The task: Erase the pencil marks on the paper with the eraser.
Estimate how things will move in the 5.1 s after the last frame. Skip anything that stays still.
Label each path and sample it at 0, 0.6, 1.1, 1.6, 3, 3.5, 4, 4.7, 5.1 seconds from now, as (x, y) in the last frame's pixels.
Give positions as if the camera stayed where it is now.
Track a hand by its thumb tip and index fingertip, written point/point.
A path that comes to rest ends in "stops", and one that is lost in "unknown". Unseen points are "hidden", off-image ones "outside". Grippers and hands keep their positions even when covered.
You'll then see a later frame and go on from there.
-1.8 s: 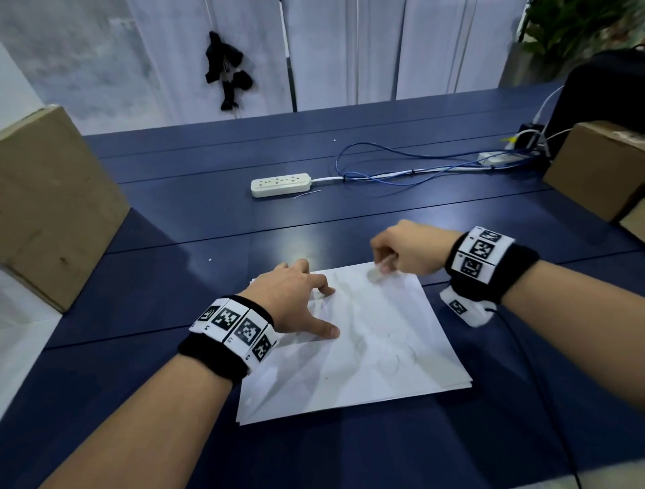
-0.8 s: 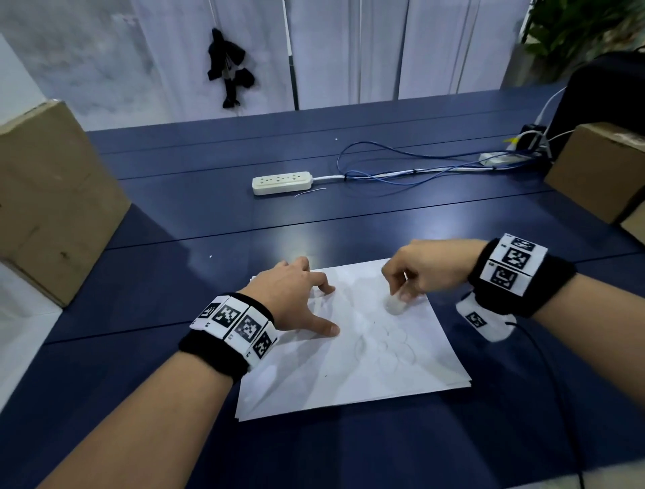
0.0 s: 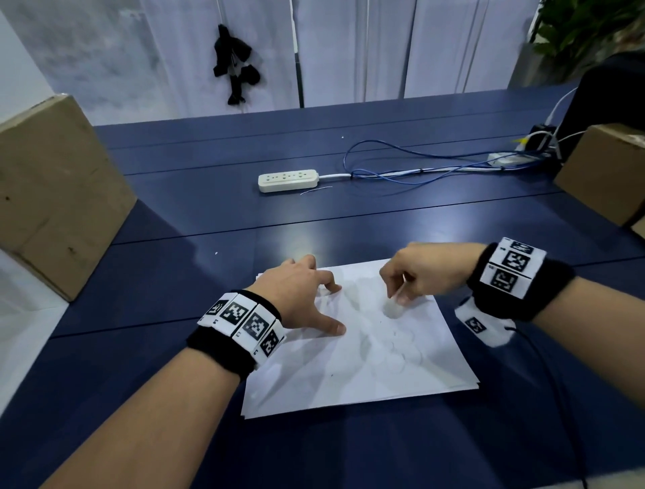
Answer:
small white eraser: (395, 305) (395, 267) (395, 298) (389, 282) (410, 296) (410, 296) (402, 305) (366, 333) (375, 369)
left hand: (345, 331)/(336, 289) (345, 331)/(336, 290) (345, 332)/(336, 289) (344, 331)/(336, 289) (345, 332)/(336, 290) (345, 331)/(337, 287) (350, 349)/(346, 295) (345, 382)/(335, 330) (345, 385)/(336, 330)
right hand: (398, 303)/(398, 298) (398, 268)/(401, 265) (395, 294)/(400, 288) (381, 284)/(395, 275) (406, 289)/(414, 284) (404, 297)/(416, 288) (408, 308)/(399, 296) (373, 340)/(365, 330) (386, 375)/(369, 369)

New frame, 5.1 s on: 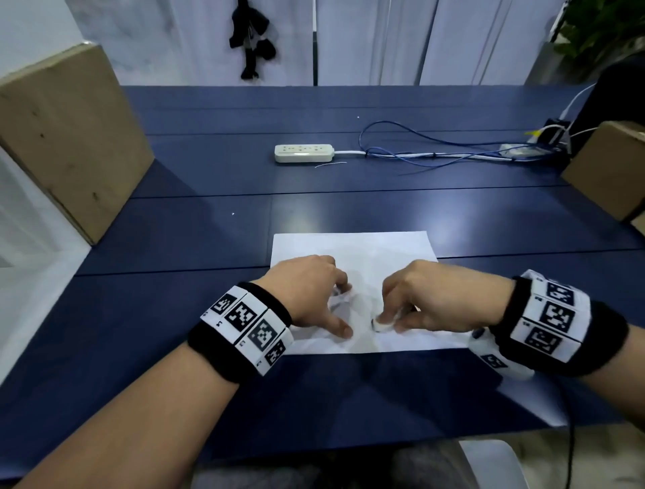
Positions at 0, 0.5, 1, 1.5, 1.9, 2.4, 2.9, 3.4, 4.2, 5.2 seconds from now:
small white eraser: (383, 323) (375, 286) (378, 283) (380, 320) (385, 328) (381, 289) (382, 283) (381, 329) (387, 327) (392, 283)
left hand: (354, 334)/(347, 290) (354, 333)/(347, 288) (355, 334)/(349, 289) (355, 334)/(347, 289) (355, 335)/(348, 289) (355, 334)/(348, 288) (353, 334)/(346, 289) (354, 335)/(347, 289) (351, 335)/(345, 289) (355, 335)/(360, 281)
right hand: (393, 327)/(377, 322) (388, 292)/(369, 289) (388, 287)/(376, 283) (393, 324)/(379, 320) (399, 329)/(383, 327) (391, 288)/(376, 289) (389, 289)/(386, 290) (398, 330)/(383, 329) (402, 329)/(387, 327) (403, 289)/(394, 287)

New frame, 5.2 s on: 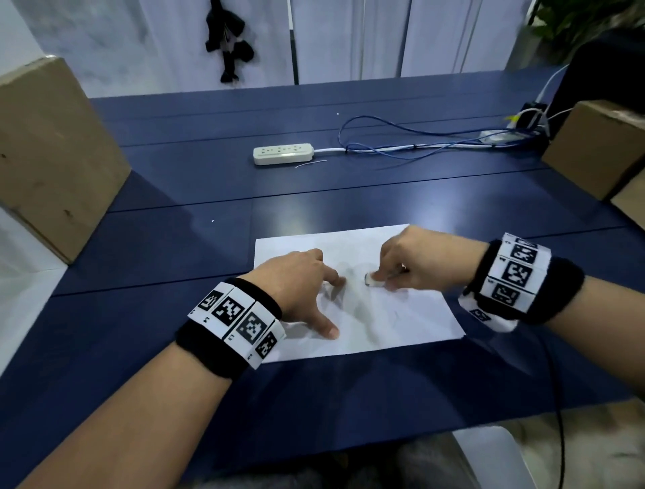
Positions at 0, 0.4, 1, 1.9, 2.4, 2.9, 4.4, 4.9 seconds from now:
small white eraser: (374, 279) (370, 287) (376, 292) (379, 272) (384, 316) (381, 315) (384, 322) (383, 306)
left hand: (338, 335)/(342, 280) (345, 329)/(341, 282) (345, 330)/(341, 281) (345, 330)/(341, 282) (344, 330)/(340, 282) (345, 332)/(341, 283) (351, 327)/(340, 285) (353, 328)/(332, 296)
right hand: (385, 285)/(377, 284) (378, 290)/(375, 293) (393, 293)/(377, 286) (387, 272)/(379, 269) (393, 313)/(386, 311) (390, 316)/(384, 314) (399, 324)/(385, 320) (388, 305)/(382, 302)

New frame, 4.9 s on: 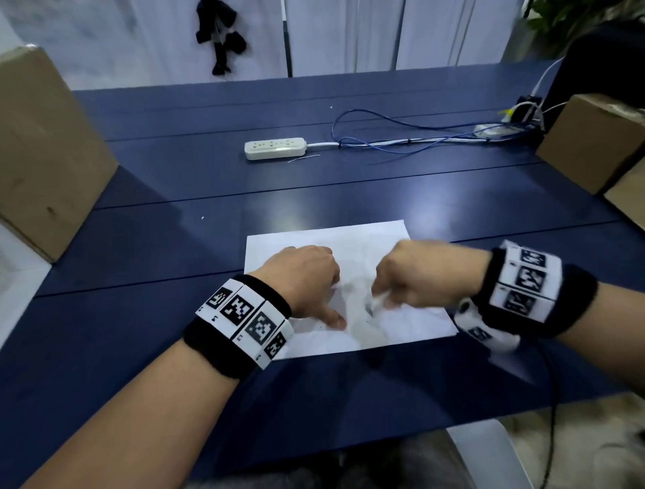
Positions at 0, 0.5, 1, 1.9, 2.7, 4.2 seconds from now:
small white eraser: (376, 303) (377, 274) (382, 299) (380, 313) (385, 315) (386, 302)
left hand: (346, 326)/(324, 294) (345, 327)/(325, 294) (348, 327)/(349, 281) stops
right hand: (381, 303)/(375, 300) (379, 276)/(387, 276) (388, 304)/(386, 302) (390, 314)/(385, 314) (400, 314)/(393, 316) (405, 301)/(404, 306)

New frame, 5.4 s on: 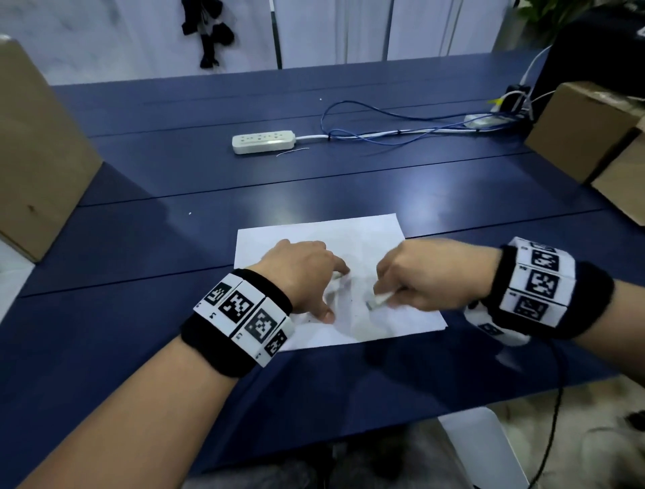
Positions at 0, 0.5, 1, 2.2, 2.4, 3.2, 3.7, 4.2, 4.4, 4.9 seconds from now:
small white eraser: (379, 299) (384, 309) (378, 268) (390, 288) (384, 273) (381, 258) (389, 284) (398, 310) (385, 265) (389, 270)
left hand: (339, 314)/(351, 266) (330, 320)/(333, 288) (354, 312)/(335, 286) (356, 311)/(343, 278) stops
right hand: (391, 304)/(391, 302) (394, 311)/(393, 311) (389, 275)/(399, 275) (398, 283)/(389, 285) (394, 275)/(398, 273) (389, 259)/(396, 259) (399, 287)/(396, 287) (405, 314)/(401, 313) (394, 264)/(402, 265) (399, 274)/(408, 274)

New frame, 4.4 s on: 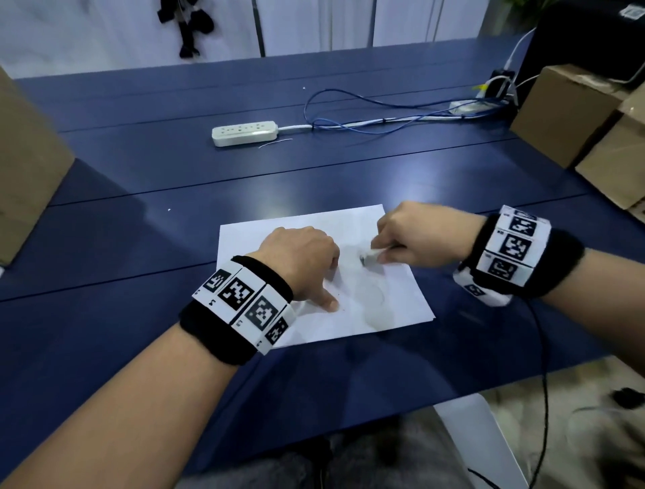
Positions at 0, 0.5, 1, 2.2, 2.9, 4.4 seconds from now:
small white eraser: (371, 257) (374, 262) (375, 291) (382, 288) (381, 266) (378, 255)
right hand: (380, 256)/(387, 257) (385, 266)/(394, 265) (386, 293)/(389, 291) (393, 291)/(388, 293) (385, 267)/(388, 269) (383, 254)/(394, 256)

